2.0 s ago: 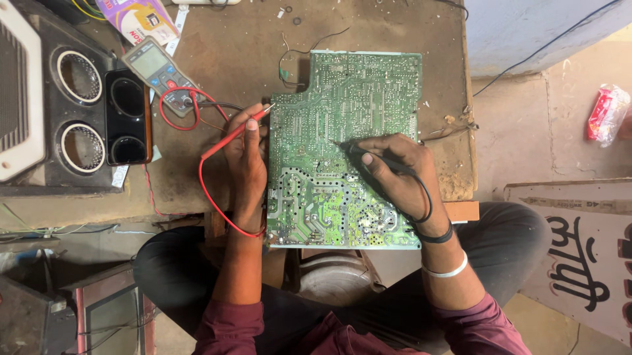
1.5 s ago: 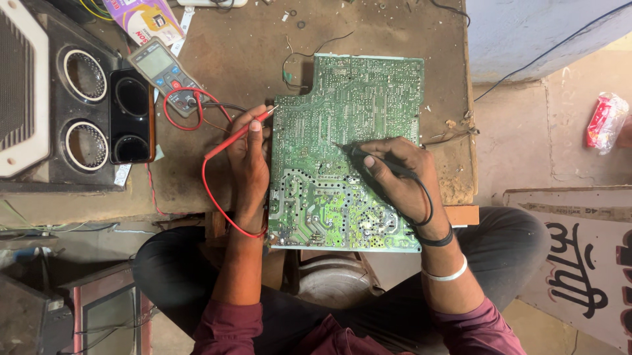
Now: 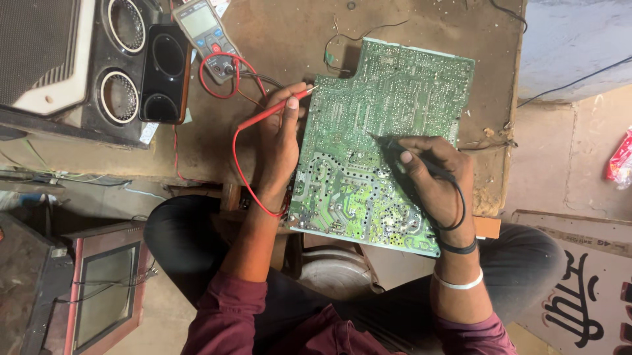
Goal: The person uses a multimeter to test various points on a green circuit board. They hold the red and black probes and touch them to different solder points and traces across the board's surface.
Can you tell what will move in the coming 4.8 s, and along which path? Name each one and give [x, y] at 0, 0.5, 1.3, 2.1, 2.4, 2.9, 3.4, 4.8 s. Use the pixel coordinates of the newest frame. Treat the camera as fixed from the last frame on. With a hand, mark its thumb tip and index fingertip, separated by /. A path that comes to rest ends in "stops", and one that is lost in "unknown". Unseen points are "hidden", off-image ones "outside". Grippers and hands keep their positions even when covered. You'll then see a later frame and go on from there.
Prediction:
black multimeter probe: [411, 156] [414, 154] [414, 154] [431, 156] [436, 165] [435, 165] [424, 155] [420, 155]
right hand: [402, 154]/[405, 143] [405, 153]/[408, 141] [406, 155]/[407, 142] [418, 156]/[414, 141] [420, 163]/[417, 146] [422, 160]/[416, 145] [415, 154]/[413, 141] [413, 154]/[413, 144]

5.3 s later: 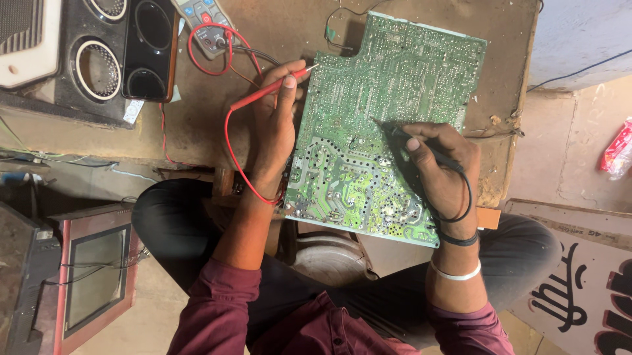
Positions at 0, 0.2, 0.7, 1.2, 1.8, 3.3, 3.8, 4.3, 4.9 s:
black multimeter probe: [417, 143] [416, 143] [417, 142] [419, 142] [417, 140] [417, 143] [419, 143] [419, 144] [432, 141]

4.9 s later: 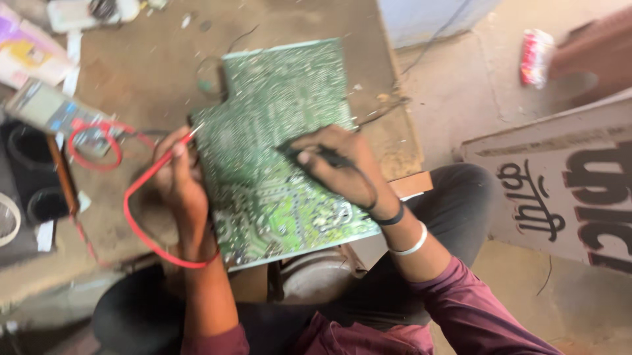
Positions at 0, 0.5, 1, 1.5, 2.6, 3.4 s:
black multimeter probe: [316, 152] [323, 156] [311, 154] [312, 153] [293, 171] [292, 168]
right hand: [303, 158]/[298, 147] [307, 160]/[300, 147] [302, 156]/[301, 147] [304, 154]/[303, 145] [286, 180]/[277, 160] [288, 176]/[277, 157]

